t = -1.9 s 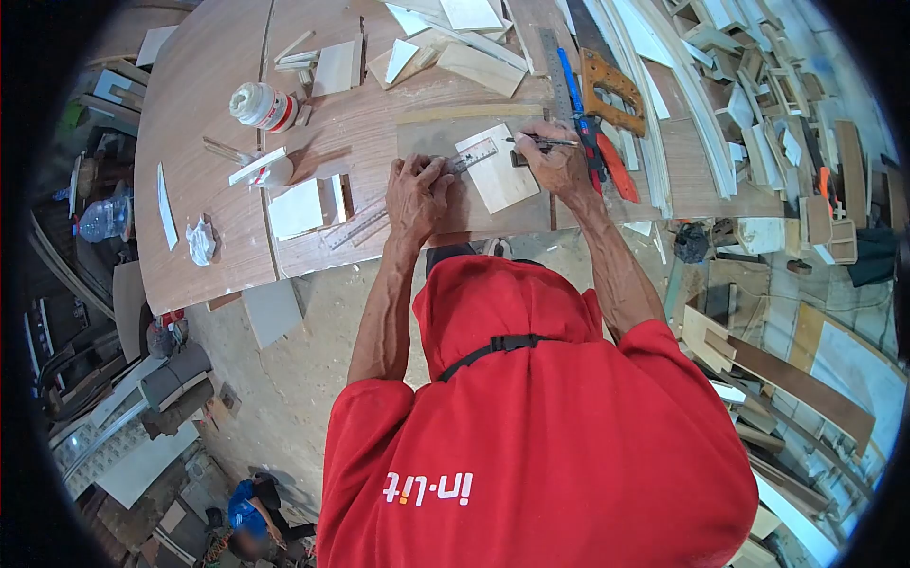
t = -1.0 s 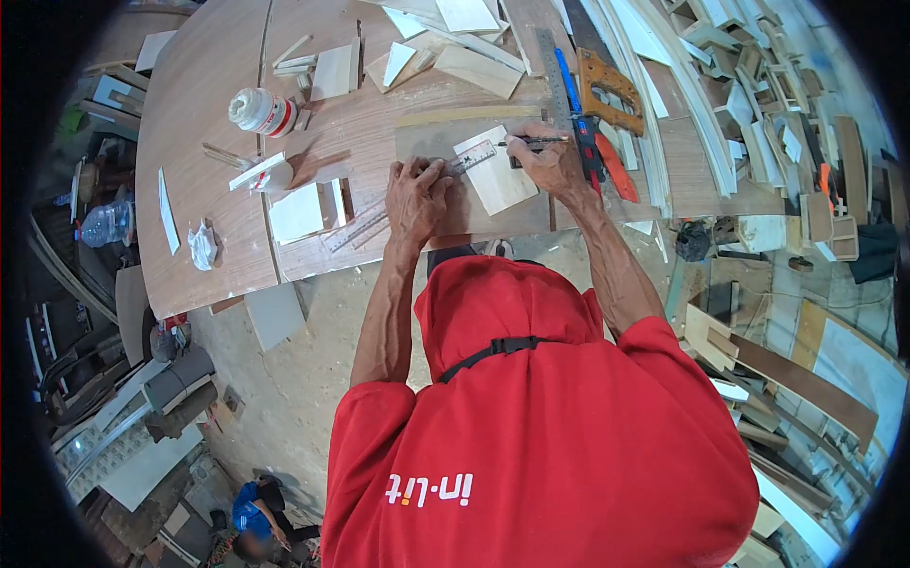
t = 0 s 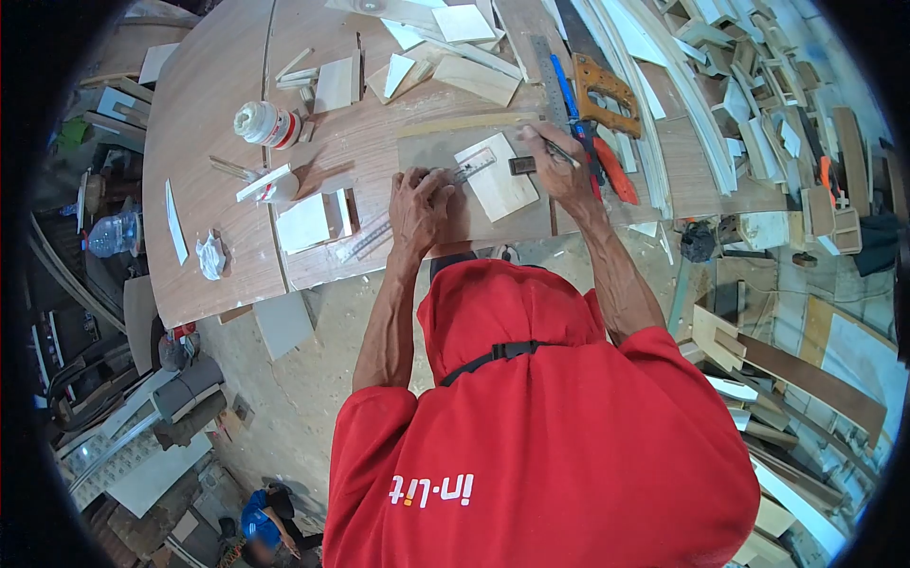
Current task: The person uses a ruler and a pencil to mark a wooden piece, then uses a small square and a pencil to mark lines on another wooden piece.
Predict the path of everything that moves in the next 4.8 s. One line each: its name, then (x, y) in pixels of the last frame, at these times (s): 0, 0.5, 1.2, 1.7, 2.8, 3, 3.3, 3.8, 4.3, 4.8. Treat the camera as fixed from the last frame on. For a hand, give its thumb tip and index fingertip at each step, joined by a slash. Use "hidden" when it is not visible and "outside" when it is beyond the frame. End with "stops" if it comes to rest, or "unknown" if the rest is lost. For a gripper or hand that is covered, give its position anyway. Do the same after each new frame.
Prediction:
clear plastic ruler: (419, 200) (411, 159) (408, 162) (381, 170) stops
dark pencil: (556, 149) (570, 190) (562, 193) (568, 192) (533, 284) (556, 291) (536, 278) (534, 270) stops
metal try square with dark handle: (552, 98) (560, 110) (555, 112) (554, 109) (499, 184) (503, 191) stops
left hand: (449, 190)/(444, 172) (435, 134)/(423, 126) (426, 172)/(404, 156) (390, 177)/(379, 171) (499, 188)/(483, 155) stops
right hand: (527, 135)/(526, 132) (556, 178)/(556, 159) (557, 174)/(541, 158) (566, 173)/(548, 158) (519, 261)/(515, 249) (552, 263)/(538, 264) (525, 251)/(516, 259) (518, 248)/(509, 258) stops

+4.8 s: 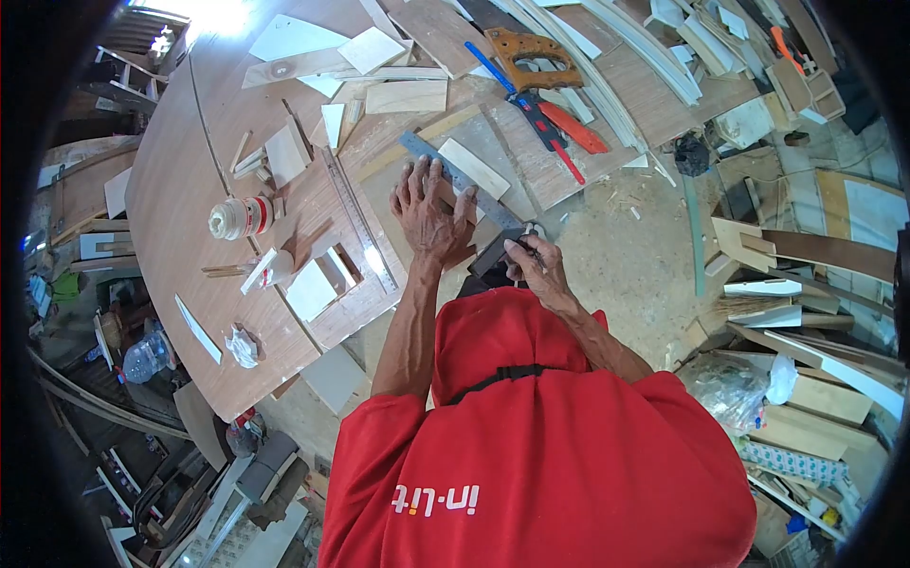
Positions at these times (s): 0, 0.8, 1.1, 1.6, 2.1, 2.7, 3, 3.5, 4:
dark pencil: (533, 254) (546, 260) (568, 222) (536, 196) (484, 160) (478, 156) (475, 156) (476, 156) (509, 184)
right hand: (509, 243)/(509, 256) (543, 236)/(528, 259) (546, 201)/(539, 203) (513, 185)/(509, 183) (467, 158)/(465, 155) (462, 154)/(459, 153) (459, 153)/(457, 152) (460, 153)/(458, 157) (496, 179)/(493, 181)

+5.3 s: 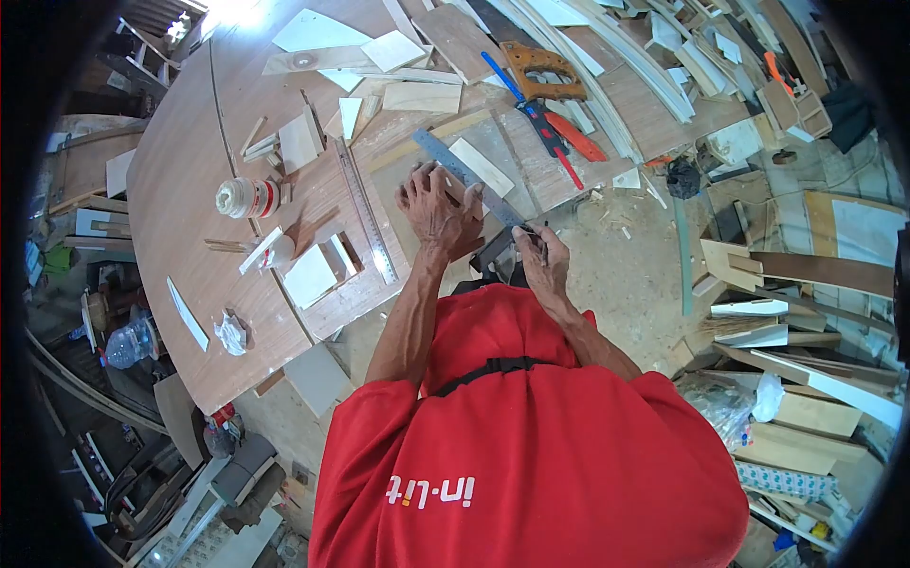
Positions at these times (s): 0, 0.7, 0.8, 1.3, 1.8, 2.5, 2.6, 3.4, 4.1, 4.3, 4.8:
clear plastic ruler: (365, 209) (365, 209) (365, 209) (362, 207) (359, 201) (453, 176) (456, 174) (481, 149) (497, 184) stops
dark pencil: (537, 244) (596, 234) (593, 229) (588, 196) (584, 191) (575, 190) (573, 191) (538, 190) (566, 234) stops
metal try square with dark handle: (481, 187) (548, 152) (544, 149) (521, 138) (514, 138) (510, 134) stops
flat pale rectangular wooden piece: (472, 176) (460, 160) stops
left hand: (479, 188)/(445, 170) (453, 206)/(429, 194) (428, 207)/(404, 199) (381, 221)/(362, 220) (367, 209)/(353, 217) (446, 174)/(449, 170) (450, 172)/(453, 171) (488, 161)/(488, 165) (475, 184)/(449, 163) (477, 185)/(457, 162) (478, 185)/(457, 163)
right hand: (520, 229)/(518, 229) (582, 216)/(576, 216) (578, 210)/(572, 210) (567, 182)/(562, 183) (562, 177)/(558, 177) (554, 169)/(558, 160) (555, 172)/(558, 162) (512, 179)/(510, 175) (545, 228)/(542, 224) (543, 231)/(541, 226) (541, 231)/(535, 217)

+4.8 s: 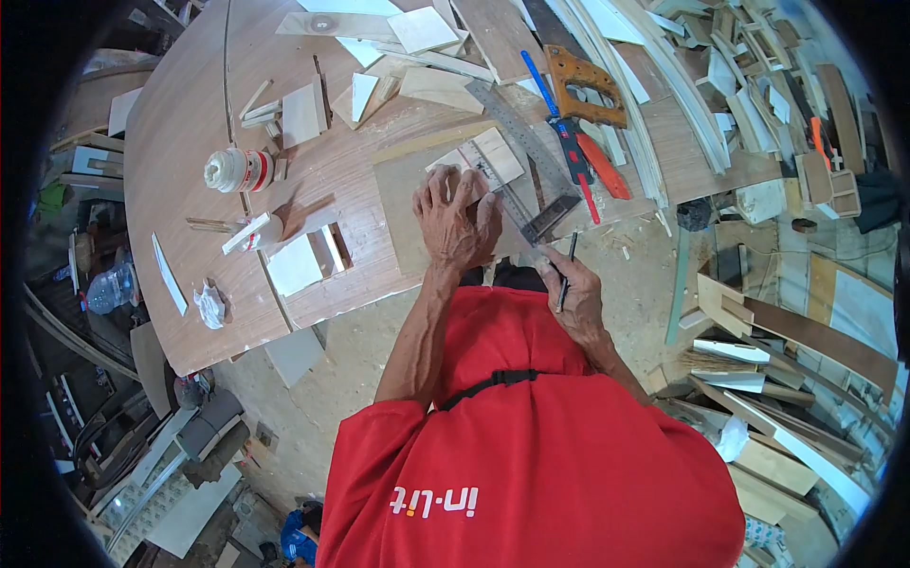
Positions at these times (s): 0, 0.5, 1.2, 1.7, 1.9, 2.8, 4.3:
clear plastic ruler: (509, 204) (510, 205) (509, 207) (510, 206) (511, 206) (512, 207) (520, 180)
dark pencil: (567, 271) (565, 272) (564, 269) (565, 268) (566, 268) (565, 267) (565, 230)
left hand: (490, 201)/(472, 172) (490, 200)/(472, 173) (490, 199)/(472, 172) (492, 198)/(473, 172) (492, 199)/(473, 172) (491, 199)/(472, 172) outside
right hand: (547, 265)/(544, 247) (539, 274)/(541, 249) (541, 272)/(541, 248) (541, 271)/(543, 247) (540, 270)/(543, 246) (543, 270)/(543, 247) (536, 227)/(539, 201)

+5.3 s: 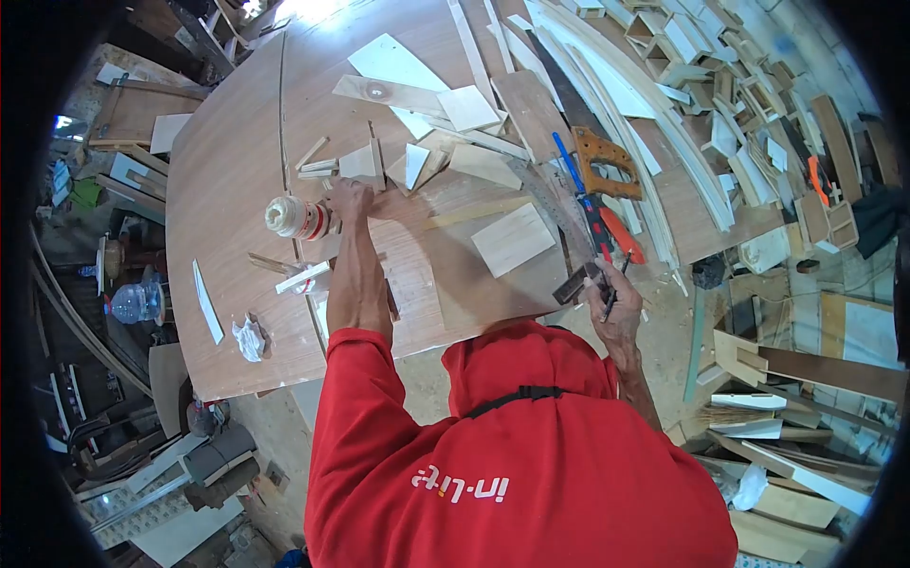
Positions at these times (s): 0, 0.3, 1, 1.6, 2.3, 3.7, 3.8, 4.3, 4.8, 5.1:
pale wooden block with raised edge: (361, 166) (362, 166) (362, 164) (354, 167) (483, 240) (472, 255) (473, 256) (473, 251) (473, 226) (432, 228)
left hand: (357, 186)/(343, 185) (363, 182)/(335, 181) (381, 174)/(330, 175) (404, 171)/(342, 167) (512, 276)/(484, 207) (503, 278)/(459, 224) (506, 278)/(461, 221) (504, 277)/(458, 220) (482, 266)/(423, 228) (450, 256)/(384, 241)

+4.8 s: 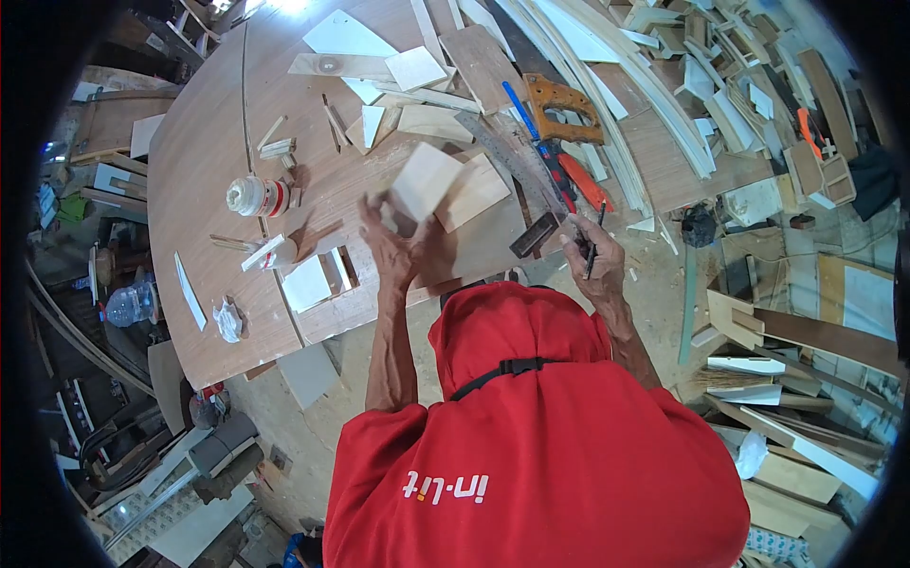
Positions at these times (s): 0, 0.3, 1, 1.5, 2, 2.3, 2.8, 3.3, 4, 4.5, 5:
clear plastic ruler: (539, 177) (541, 184) (524, 203) (517, 219) (509, 224) (506, 222) (492, 228) (491, 233) (497, 230) (523, 232) (542, 225)
dark pencil: (594, 241) (590, 248) (579, 256) (569, 273) (559, 282) (558, 280) (544, 288) (539, 291) (547, 292) (576, 287) (596, 267)
pale wooden block with raised edge: (422, 183) (384, 190) stops
left hand: (434, 223)/(370, 190) (403, 216)/(337, 208) (403, 217)/(339, 202) (411, 215)/(374, 188) (480, 218)/(469, 188) (477, 219)/(460, 190) (465, 226)/(438, 192) (466, 225)/(452, 197) (465, 223)/(435, 181) (438, 226)/(438, 172) (493, 229)/(457, 185)
right hand: (566, 238)/(573, 218) (561, 246)/(567, 223) (553, 257)/(555, 233) (543, 274)/(546, 249) (538, 286)/(539, 263) (537, 284)/(537, 262) (521, 292)/(523, 271) (517, 296)/(521, 274) (524, 296)/(525, 274) (557, 294)/(557, 268) (579, 276)/(574, 248)

